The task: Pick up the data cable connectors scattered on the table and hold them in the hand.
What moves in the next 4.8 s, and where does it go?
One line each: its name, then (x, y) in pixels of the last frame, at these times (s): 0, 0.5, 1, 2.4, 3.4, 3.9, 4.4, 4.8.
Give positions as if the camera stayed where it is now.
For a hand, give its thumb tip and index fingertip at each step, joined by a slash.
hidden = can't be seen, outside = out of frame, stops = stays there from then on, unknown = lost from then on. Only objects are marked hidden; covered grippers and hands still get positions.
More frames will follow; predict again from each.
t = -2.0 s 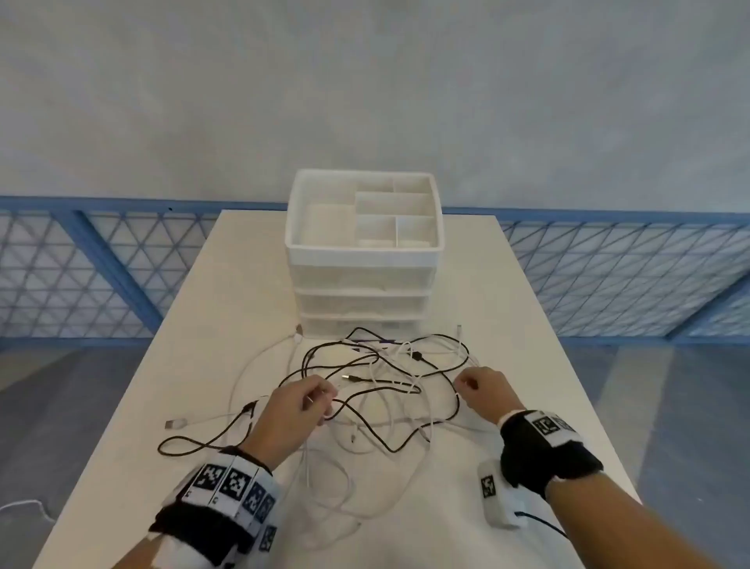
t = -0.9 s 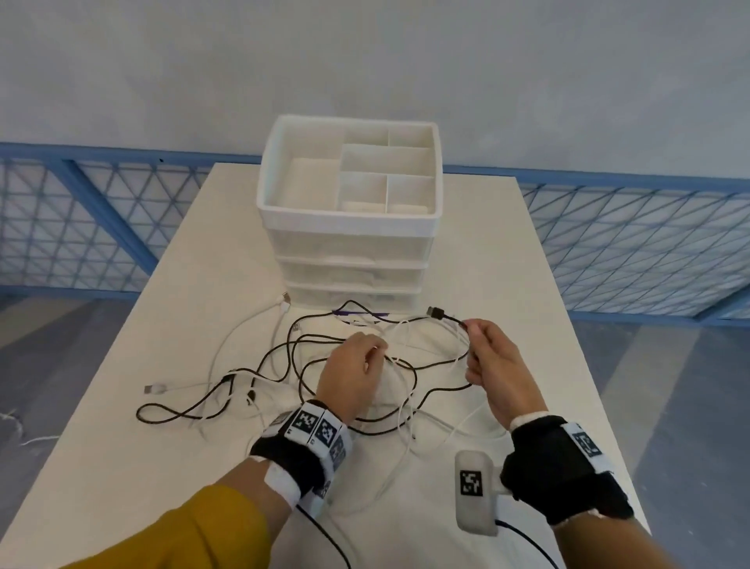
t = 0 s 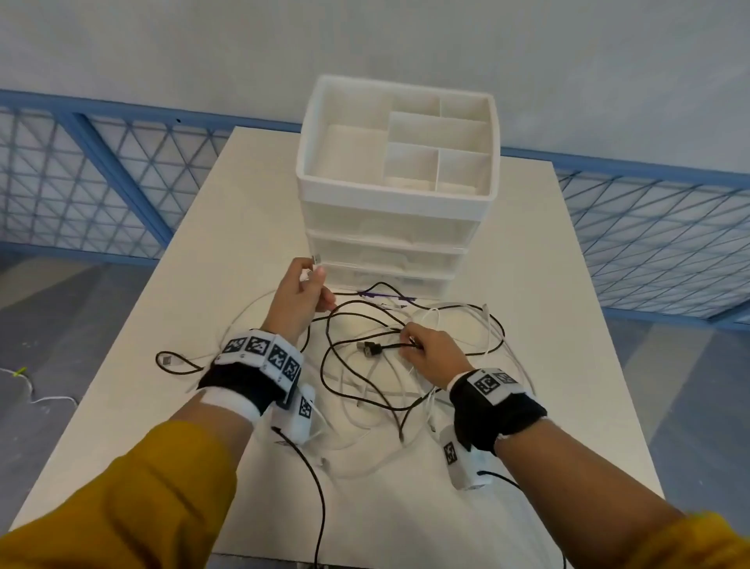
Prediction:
left hand: (321, 267)/(322, 270) (337, 341)/(333, 363) (342, 346)/(340, 342) (302, 280)/(317, 301) (380, 237)/(404, 236) (365, 254)/(388, 248) (235, 349)/(240, 352) (314, 294)/(299, 285)
right hand: (402, 347)/(399, 342) (403, 345)/(409, 345) (428, 345)/(431, 348) (383, 354)/(382, 349) (386, 269)/(371, 259) (370, 265)/(352, 278) (407, 219)/(390, 233) (395, 271)/(387, 261)

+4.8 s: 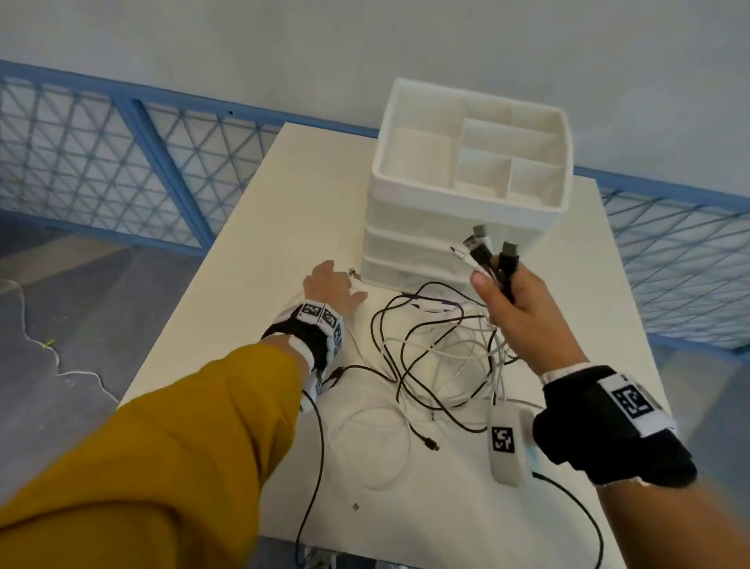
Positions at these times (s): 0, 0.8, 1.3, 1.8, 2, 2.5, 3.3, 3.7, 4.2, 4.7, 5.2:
bunch of black and white data cables: (445, 346) (438, 357) (436, 373) (452, 379) (457, 381) (455, 369) (446, 360) (437, 354) (490, 340) (525, 348) (520, 342)
left hand: (363, 290)/(347, 281) (362, 265)/(379, 267) (411, 305)/(423, 296) (447, 326)/(459, 323) (459, 335)/(464, 341) (446, 333)/(442, 301) (331, 308)/(338, 313) (464, 287)/(440, 258) (519, 315)/(541, 274) (613, 240)/(544, 70) (598, 122)/(584, 82)
right hand: (472, 273)/(467, 263) (466, 283)/(460, 285) (415, 299)/(420, 298) (444, 317)/(440, 321) (459, 309)/(462, 337) (456, 301)/(447, 319) (458, 282)/(460, 303) (423, 284)/(415, 289) (498, 179)/(505, 255) (522, 248)/(565, 229) (478, 257)/(468, 179)

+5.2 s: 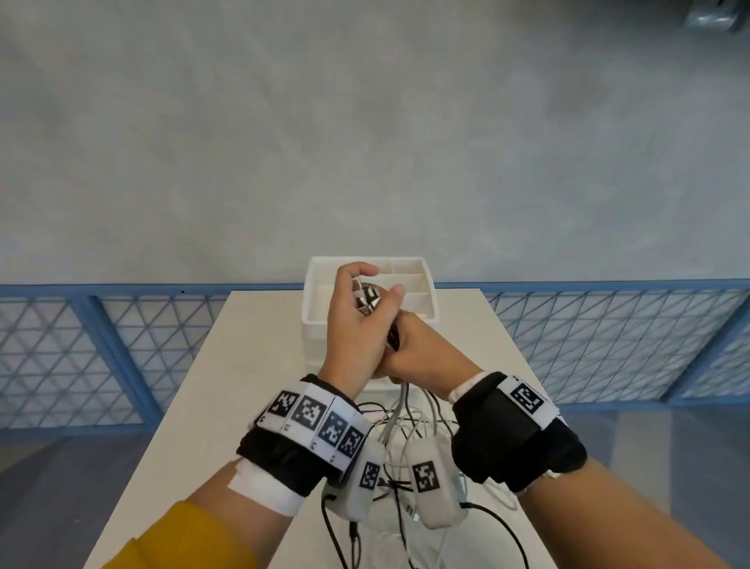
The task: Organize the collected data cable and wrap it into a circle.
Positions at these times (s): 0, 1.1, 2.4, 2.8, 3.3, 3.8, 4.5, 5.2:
bunch of black and white data cables: (401, 411) (395, 396) (351, 384) (356, 396) (360, 390) (357, 384) (340, 397) (354, 394)
left hand: (398, 284)/(382, 271) (368, 334)/(358, 359) (352, 299)/(347, 323) (329, 299)/(330, 321) (353, 298)/(355, 319) (311, 281)/(316, 305) (331, 296)/(334, 317) (304, 270)/(306, 294)
right hand: (366, 364)/(349, 320) (381, 366)/(375, 329) (361, 389)/(375, 380) (410, 382)/(397, 379) (382, 369)/(377, 357) (357, 376)/(364, 329) (371, 358)/(364, 366) (430, 410)/(427, 413)

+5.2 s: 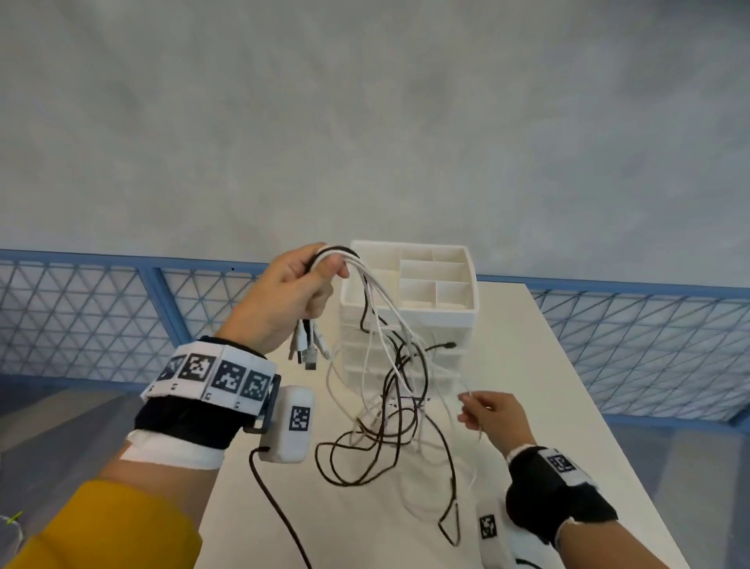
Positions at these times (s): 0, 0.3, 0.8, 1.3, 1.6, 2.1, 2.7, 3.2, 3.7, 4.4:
bunch of black and white data cables: (387, 375) (383, 379) (397, 346) (423, 370) (409, 361) (392, 374) (418, 381) (411, 377) (423, 383) (401, 378)
left hand: (344, 248)/(345, 272) (378, 266)/(380, 289) (344, 220)/(354, 247) (347, 251)/(355, 273) (399, 271)/(407, 294) (345, 256)/(355, 275) (362, 276)/(370, 296) (342, 263)/(351, 280) (346, 270)/(356, 288) (339, 265)/(355, 276)
right hand: (463, 401)/(459, 404) (432, 343)/(439, 345) (431, 351)/(427, 353) (488, 370)/(490, 336) (399, 402)/(400, 410) (395, 392)/(404, 403) (442, 397)/(436, 392) (460, 402)/(458, 416) (484, 396)/(471, 398) (471, 392)/(466, 393)

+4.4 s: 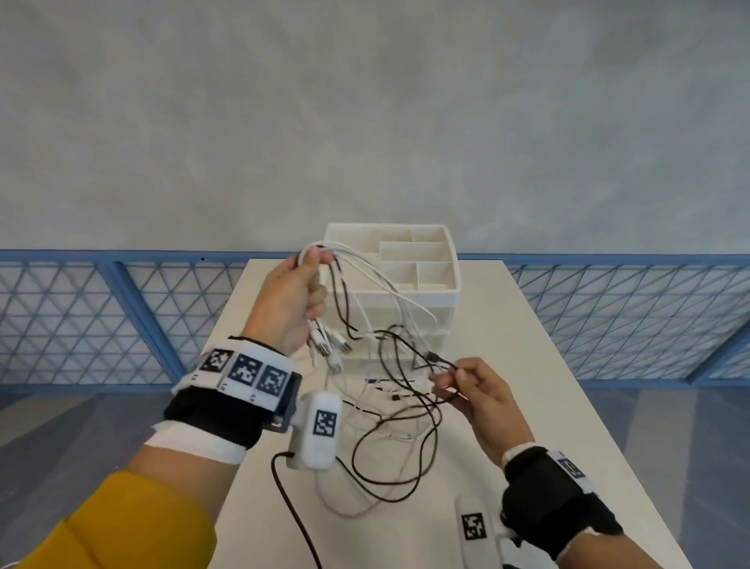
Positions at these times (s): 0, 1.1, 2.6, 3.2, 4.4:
bunch of black and white data cables: (387, 364) (377, 346) (378, 413) (363, 380) (366, 383)
left hand: (316, 249)/(334, 261) (284, 220)/(307, 232) (351, 300)/(366, 316) (296, 269)/(309, 286) (327, 276)/(338, 298)
right hand: (458, 372)/(452, 373) (421, 354)/(433, 308) (369, 397)/(372, 391) (469, 362)/(460, 366) (353, 338)/(344, 330)

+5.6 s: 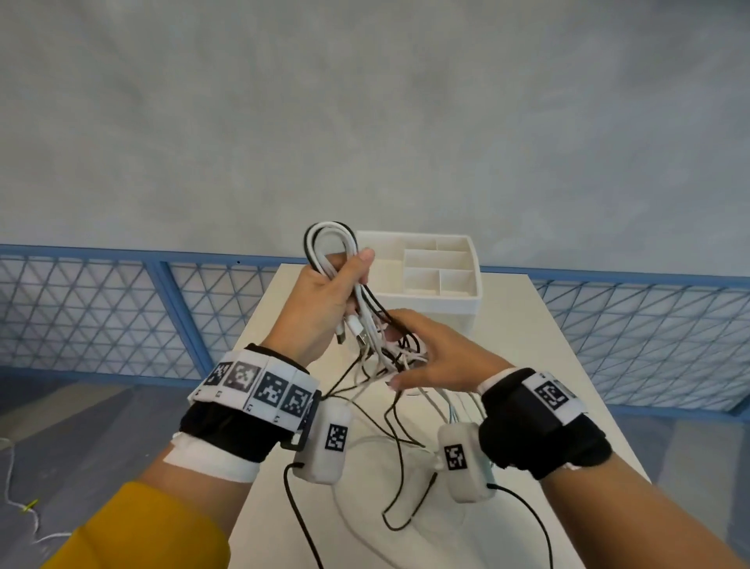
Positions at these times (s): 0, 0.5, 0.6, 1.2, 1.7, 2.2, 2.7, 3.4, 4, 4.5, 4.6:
bunch of black and white data cables: (375, 346) (386, 361) (398, 371) (357, 352) (356, 357) (337, 344) (358, 343) (364, 350) (354, 353) (347, 353) (345, 353)
left hand: (365, 247)/(362, 282) (397, 273)/(399, 316) (410, 283)/(404, 329) (310, 220)/(310, 263) (340, 226)/(332, 279) (291, 201)/(299, 256) (329, 232)/(322, 277) (306, 220)/(309, 263) (307, 219)/(313, 264) (295, 213)/(305, 258) (291, 213)/(301, 256)
right hand: (382, 377)/(371, 320) (399, 305)/(405, 281) (454, 248)/(469, 242) (418, 377)/(407, 357) (381, 362)/(356, 341) (459, 335)/(423, 307) (368, 330)/(381, 350) (408, 339)/(383, 339) (384, 365)/(379, 343) (376, 376)/(376, 373) (375, 370)/(382, 382)

